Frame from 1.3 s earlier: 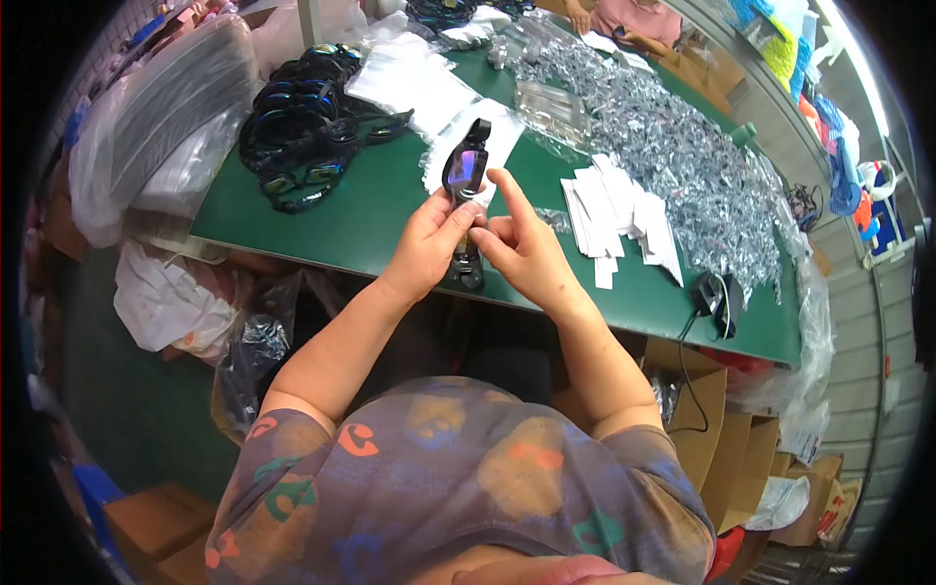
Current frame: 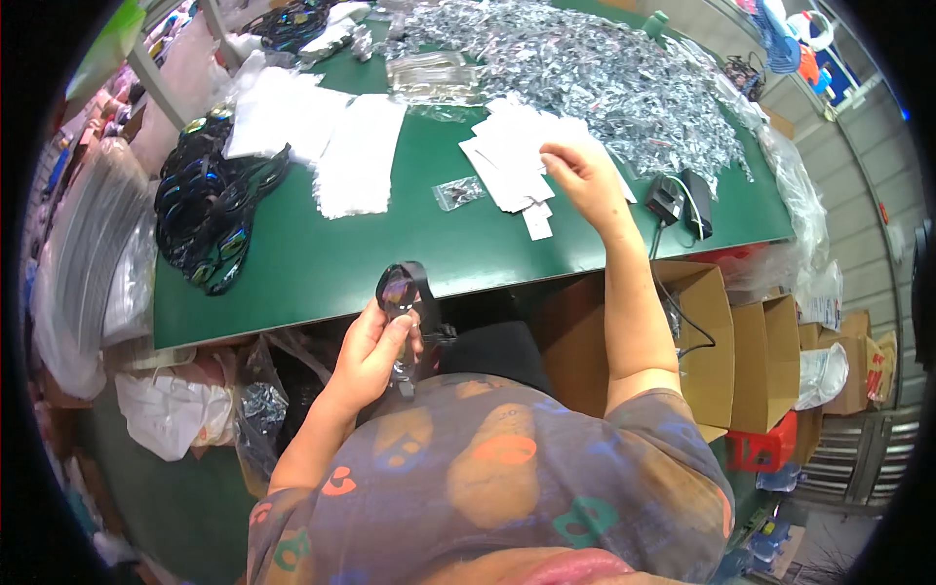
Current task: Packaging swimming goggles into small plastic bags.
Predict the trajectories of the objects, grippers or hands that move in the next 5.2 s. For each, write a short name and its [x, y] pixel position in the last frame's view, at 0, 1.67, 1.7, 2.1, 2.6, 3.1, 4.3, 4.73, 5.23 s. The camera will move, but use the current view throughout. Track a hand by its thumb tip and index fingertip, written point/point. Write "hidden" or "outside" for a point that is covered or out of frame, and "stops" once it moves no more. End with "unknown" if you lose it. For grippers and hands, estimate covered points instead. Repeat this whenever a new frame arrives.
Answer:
black swimming goggles: [405, 322] [409, 299] [408, 300] [407, 295] [413, 299] [395, 284] [352, 283] [390, 260] [387, 316]
white paper insert card: hidden hidden hidden hidden [598, 180] [407, 281] [357, 260] [379, 270] [369, 315]
small clear accessory packet: [459, 192] [410, 307] [409, 308] [408, 304] [415, 303] hidden hidden hidden hidden
left hand: [408, 322]/[417, 302] [423, 318]/[428, 276] [424, 318]/[428, 276] [424, 315]/[427, 274] [430, 315]/[431, 276] [377, 277]/[425, 271] [371, 288]/[375, 237] [381, 274]/[402, 249] [382, 326]/[408, 302]
right hand: [546, 161]/[544, 152] [579, 177]/[583, 165] [580, 176]/[582, 167] [576, 190]/[581, 175] [585, 166]/[595, 169] [418, 345]/[419, 333] [425, 257]/[416, 229] [356, 189]/[366, 170] [387, 200]/[366, 241]

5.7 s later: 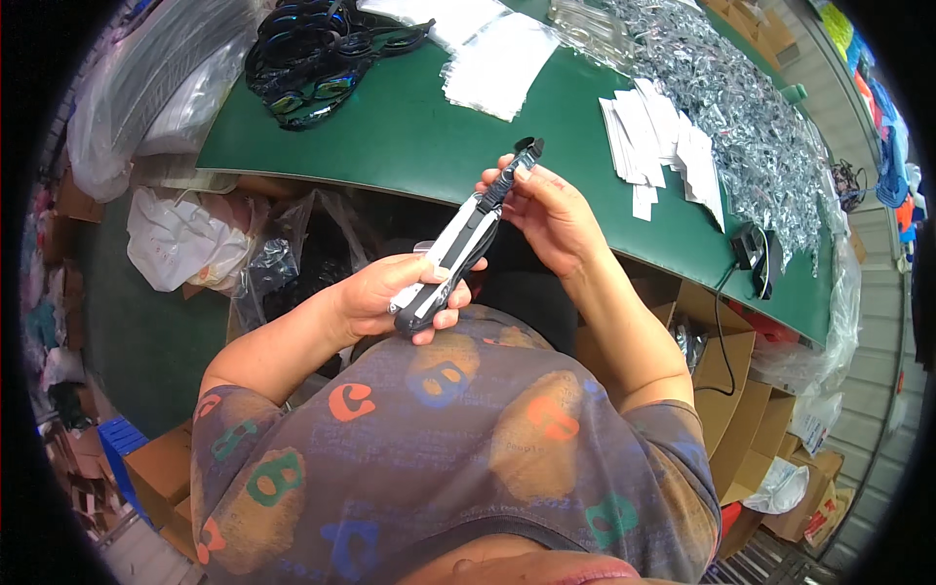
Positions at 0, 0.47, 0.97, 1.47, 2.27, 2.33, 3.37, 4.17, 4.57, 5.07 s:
black swimming goggles: [456, 256] [435, 270] [453, 286] [487, 216] [535, 124] [526, 132] [519, 150] [526, 136] [523, 139] [502, 162]
white paper insert card: [445, 252] [427, 249] [448, 283] hidden hidden hidden hidden hidden hidden hidden
left hand: [445, 269]/[480, 268] [431, 207]/[471, 251] [480, 265]/[478, 312] [468, 119]/[482, 113] outside outside outside outside outside [603, 47]/[604, 45]
right hand: [522, 169]/[502, 162] [493, 257]/[459, 225] [484, 270]/[468, 242] [847, 67]/[829, 67] [516, 148]/[518, 132] [510, 155]/[515, 143] [512, 164]/[518, 165] [510, 163]/[512, 158] [510, 169]/[518, 146] [500, 192]/[509, 168]

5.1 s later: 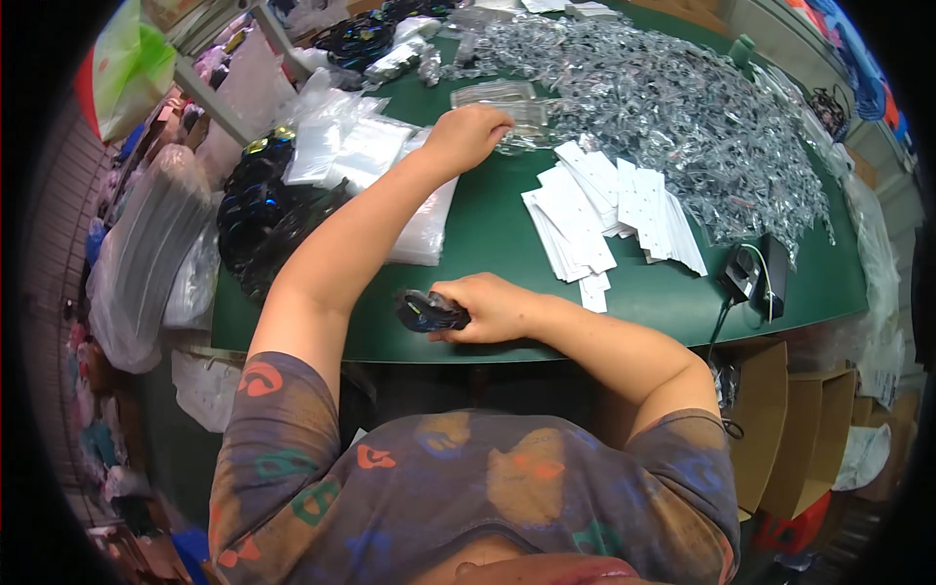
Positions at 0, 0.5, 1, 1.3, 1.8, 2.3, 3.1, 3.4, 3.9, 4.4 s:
black swimming goggles: [434, 312] [443, 310] [440, 300] [422, 307] [417, 329] [420, 335] [429, 331] [430, 332] [442, 383] [470, 271]
clear plastic zip bag: hidden hidden hidden hidden hidden hidden hidden hidden [444, 242] [364, 348]
left hand: [505, 131]/[507, 127] [527, 164]/[528, 150] [396, 241]/[400, 232] [330, 288]/[332, 280] [415, 195]/[424, 186] [453, 261]/[464, 227] [378, 217]/[381, 209] [373, 220]/[373, 210] [426, 344]/[424, 286] [343, 347]/[350, 349]
right hand: [440, 341]/[443, 314] [446, 341]/[448, 312] [440, 335]/[443, 308] [429, 338]/[431, 307] [432, 351]/[436, 326] [442, 352]/[442, 332] [447, 346]/[441, 325] [447, 347]/[443, 325] [457, 393]/[446, 370] [474, 327]/[469, 310]

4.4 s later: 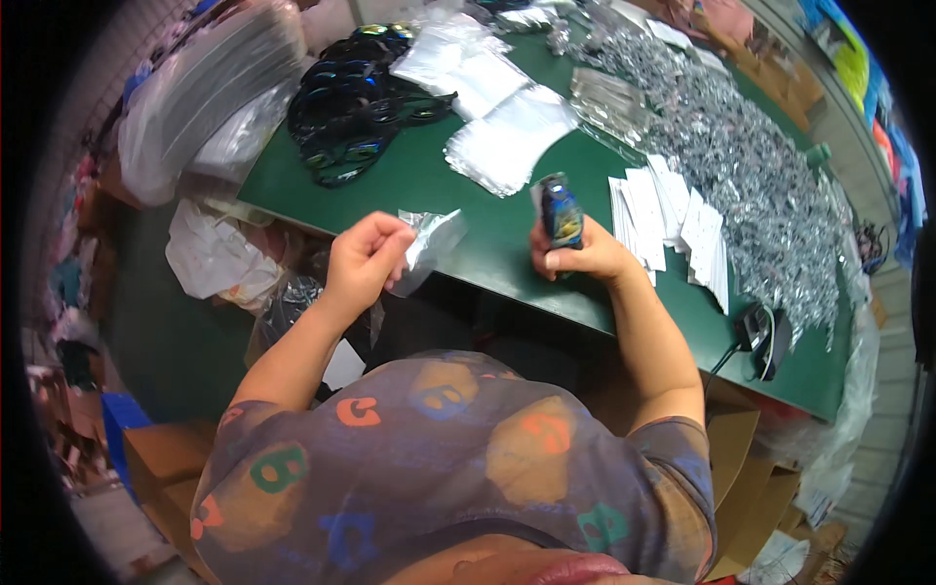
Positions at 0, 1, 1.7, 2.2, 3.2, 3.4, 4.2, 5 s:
black swimming goggles: [560, 216] [544, 210] [570, 247] [533, 275] [560, 286] [552, 268] [519, 264] [557, 268]
clear plastic zip bag: [426, 246] [494, 206] [498, 212] [548, 224] [562, 205] [551, 211] [513, 219] [576, 238]
left hand: [406, 236]/[410, 241] [470, 242]/[465, 235] [469, 211]/[467, 207] [526, 201]/[540, 184] [520, 287]/[522, 280] [518, 303]/[523, 299] [503, 214]/[552, 245] [531, 277]/[537, 267]
right hand: [546, 266]/[539, 251] [489, 228]/[495, 219] [518, 248]/[525, 233] [536, 300]/[556, 263] [573, 278]/[536, 270] [538, 283]/[540, 262] [515, 326]/[549, 258] [534, 322]/[573, 271]

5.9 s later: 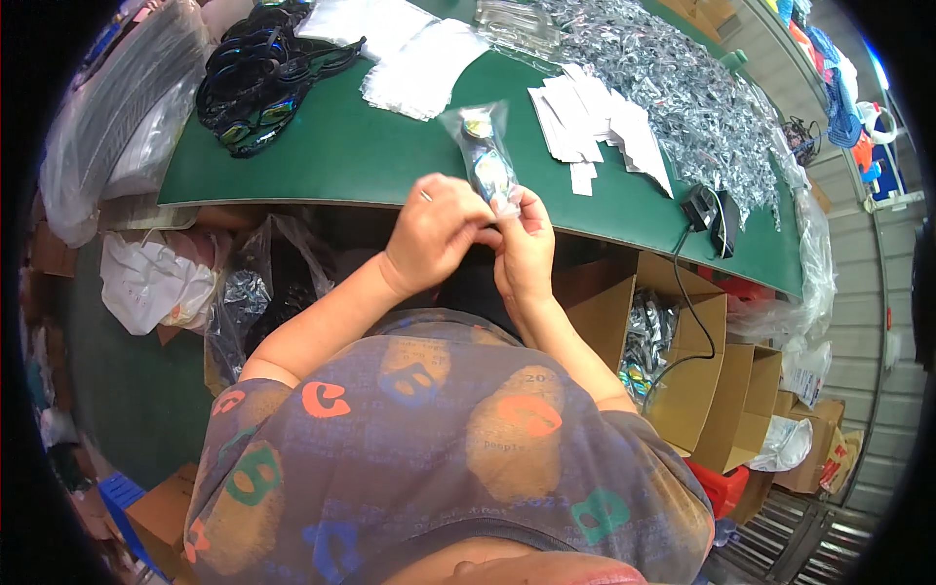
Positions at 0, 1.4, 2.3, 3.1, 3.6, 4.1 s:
black swimming goggles: [488, 164] [483, 305] [457, 285] [463, 285] [485, 290] [489, 293]
clear plastic zip bag: [486, 158] [483, 302] [467, 285] [469, 284] [490, 285] [493, 284]
left hand: [476, 216]/[481, 211] [464, 313]/[425, 300] [465, 302]/[464, 290] [456, 303]/[457, 285] [482, 277]/[477, 271] [484, 275]/[483, 269]
right hand: [498, 202]/[503, 193] [508, 351]/[474, 225] [448, 308]/[461, 265] [453, 306]/[466, 261] [505, 279]/[503, 266] [508, 271]/[508, 266]

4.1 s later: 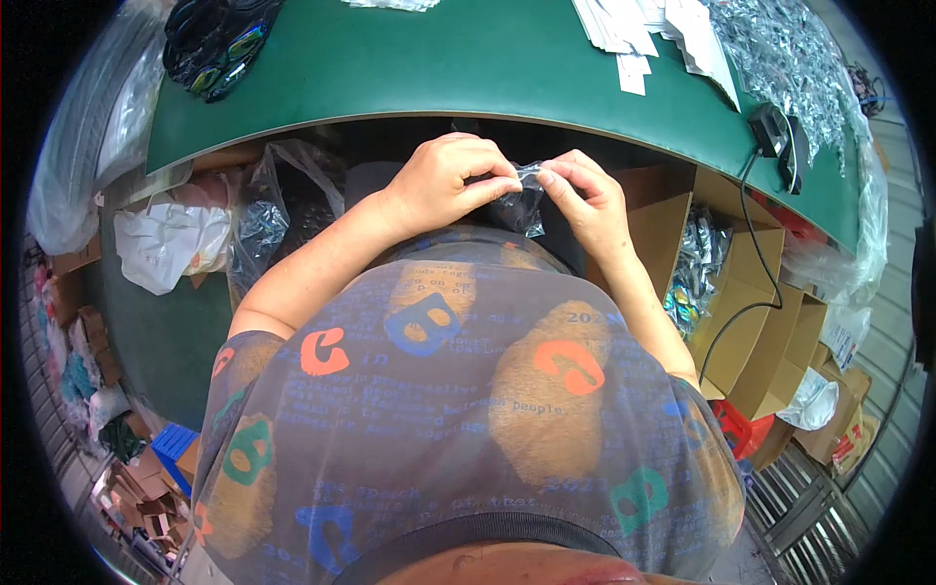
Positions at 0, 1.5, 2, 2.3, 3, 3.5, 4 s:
left hand: [509, 188]/[507, 181] [503, 182]/[506, 181] [505, 181]/[506, 180] [508, 183]/[509, 181] [508, 182]/[511, 180] [514, 211]/[510, 177] [519, 200]/[520, 133]
right hand: [540, 182]/[540, 176] [559, 182]/[555, 180] [555, 182]/[551, 179] [552, 182]/[550, 179] [541, 185]/[542, 182] stops

